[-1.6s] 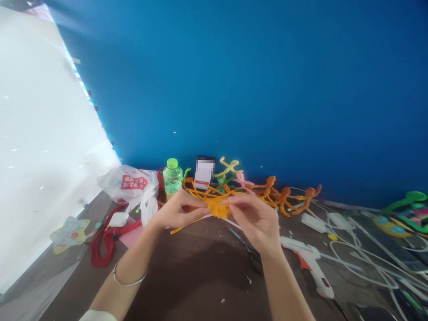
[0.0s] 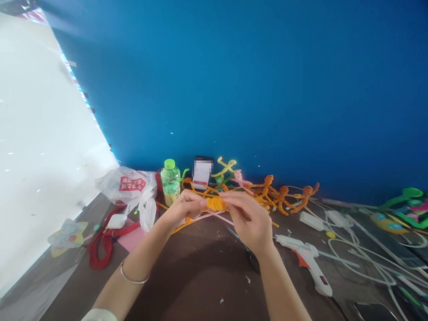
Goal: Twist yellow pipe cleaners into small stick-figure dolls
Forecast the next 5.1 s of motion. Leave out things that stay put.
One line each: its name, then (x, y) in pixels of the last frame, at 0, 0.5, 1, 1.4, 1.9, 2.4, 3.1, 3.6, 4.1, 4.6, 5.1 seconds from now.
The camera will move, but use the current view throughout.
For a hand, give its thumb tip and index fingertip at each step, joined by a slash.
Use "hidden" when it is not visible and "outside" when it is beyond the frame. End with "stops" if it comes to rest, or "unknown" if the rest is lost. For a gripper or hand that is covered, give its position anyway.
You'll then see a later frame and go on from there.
yellow pipe-cleaner doll with coiled head: (213, 204) (213, 202) (213, 204) (215, 199) (217, 200) (212, 209) (218, 225) (220, 232) (223, 242) (221, 229) (218, 221)
left hand: (206, 202)/(201, 215) (207, 199)/(190, 210) (208, 200)/(191, 211) (207, 198)/(196, 212) (213, 199)/(213, 212) (220, 211)/(218, 217) (222, 232)/(211, 226) (224, 238)/(212, 231) (229, 256)/(220, 242) (226, 239)/(213, 230) (220, 229)/(214, 223)
right hand: (229, 202)/(220, 203) (224, 205)/(219, 202) (225, 207)/(219, 203) (226, 200)/(221, 197) (228, 204)/(224, 195) (221, 214)/(218, 207) (226, 225)/(225, 219) (231, 229)/(227, 223) (232, 242)/(232, 239) (227, 225)/(226, 221) (224, 223)/(219, 221)

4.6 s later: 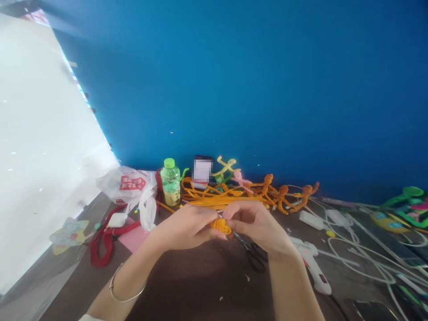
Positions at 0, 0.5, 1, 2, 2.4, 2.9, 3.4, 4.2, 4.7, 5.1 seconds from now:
yellow pipe-cleaner doll with coiled head: (220, 226) (216, 218) (215, 209) (207, 214) (206, 217) (205, 217) (202, 213) (208, 221) (209, 220) (210, 225)
left hand: (224, 236)/(212, 228) (219, 226)/(213, 221) (216, 217)/(226, 198) (206, 208)/(210, 209) (206, 207)/(208, 210) (204, 205)/(206, 210) (207, 210)/(211, 211) (212, 219)/(215, 215) (213, 221)/(211, 221) (213, 221)/(217, 223)
right hand: (225, 222)/(225, 218) (223, 220)/(218, 218) (230, 207)/(223, 191) (213, 224)/(212, 234) (210, 227)/(209, 238) (208, 229)/(207, 240) (219, 224)/(219, 219) (234, 215)/(231, 208) (216, 224)/(213, 219) (213, 229)/(212, 232)

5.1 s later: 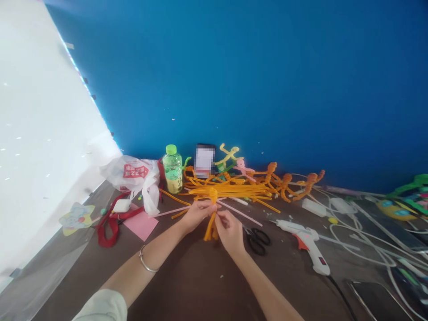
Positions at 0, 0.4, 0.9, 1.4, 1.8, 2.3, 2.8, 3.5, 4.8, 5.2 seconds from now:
yellow pipe-cleaner doll with coiled head: (213, 210) (219, 210) (219, 211) (215, 204) (208, 199) (202, 196) (196, 191) (197, 189) (205, 200) (208, 207)
left hand: (215, 207)/(219, 208) (218, 210)/(219, 217) (216, 208)/(215, 215) (213, 201)/(214, 207) (208, 196)/(208, 202) (204, 192)/(209, 194) (196, 186)/(200, 189) (197, 187)/(201, 190) (202, 191)/(204, 203) (208, 198)/(205, 210)
right hand: (216, 214)/(214, 217) (224, 210)/(230, 190) (222, 212)/(221, 207) (227, 209)/(232, 197) (223, 214)/(222, 207) (222, 214)/(218, 212) (228, 195)/(222, 192) (221, 183)/(215, 176) (213, 199)/(210, 199) (216, 201)/(212, 204)

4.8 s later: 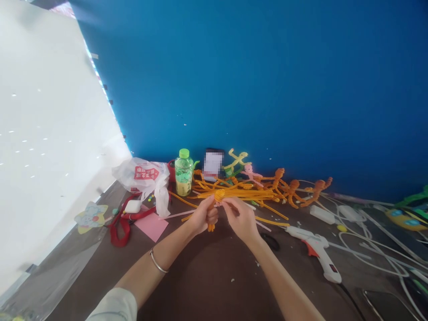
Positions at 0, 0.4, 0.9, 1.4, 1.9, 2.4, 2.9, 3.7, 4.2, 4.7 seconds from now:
yellow pipe-cleaner doll with coiled head: (216, 203) (220, 211) (234, 217) (221, 202) (221, 203) (223, 207) (227, 201) (228, 203) (225, 204) (224, 204)
yellow pipe cleaner: (262, 220) (267, 217) (275, 186) (269, 233) (259, 228) (269, 234) (275, 238) (272, 240) (273, 237) (276, 237)
left hand: (213, 195)/(215, 207) (219, 202)/(216, 214) (233, 215)/(226, 227) (222, 200)/(221, 210) (218, 196)/(216, 208) (220, 200)/(217, 213) (225, 206)/(223, 200) (223, 203)/(227, 202) (224, 202)/(226, 204) (223, 203)/(223, 208)
right hand: (225, 203)/(221, 203) (228, 205)/(224, 208) (236, 205)/(237, 210) (227, 202)/(225, 208) (224, 202)/(225, 204) (226, 202)/(223, 202) (231, 201)/(229, 204) (228, 203)/(227, 200) stops

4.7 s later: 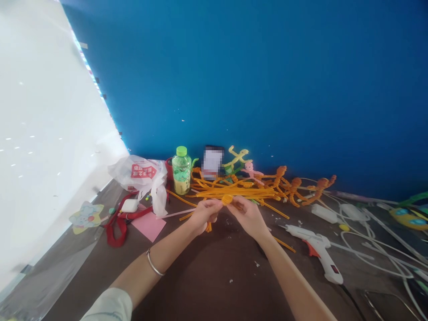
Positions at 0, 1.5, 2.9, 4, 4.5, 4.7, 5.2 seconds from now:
yellow pipe-cleaner doll with coiled head: (223, 203) (215, 203) (212, 214) stops
yellow pipe cleaner: (277, 240) (273, 208) hidden hidden hidden hidden hidden
yellow pipe cleaner: (181, 199) (181, 199) (183, 203) (215, 211) (219, 208) stops
left hand: (222, 203)/(222, 207) (215, 199)/(218, 200) (180, 203)/(187, 202) (219, 208)/(218, 207) stops
right hand: (226, 204)/(225, 202) (235, 212)/(237, 194) (246, 211)/(244, 204) (219, 222)/(214, 219) (222, 216)/(216, 211) (221, 216)/(218, 220) (221, 219)/(217, 221)

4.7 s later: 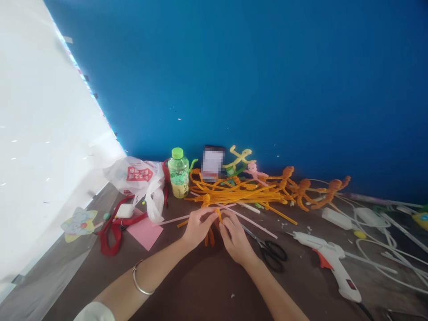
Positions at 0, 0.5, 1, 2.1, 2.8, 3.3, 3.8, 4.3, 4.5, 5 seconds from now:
left hand: (216, 213)/(219, 210) (218, 215)/(221, 212) (213, 208)/(215, 209) (218, 214)/(219, 209) (214, 207)/(216, 211) (214, 208)/(214, 215) (215, 209)/(213, 219) stops
right hand: (222, 224)/(217, 228) (221, 226)/(217, 229) (228, 218)/(225, 218) (230, 217)/(233, 224) (231, 213)/(230, 222) (225, 229)/(219, 221) (227, 225)/(220, 221) stops

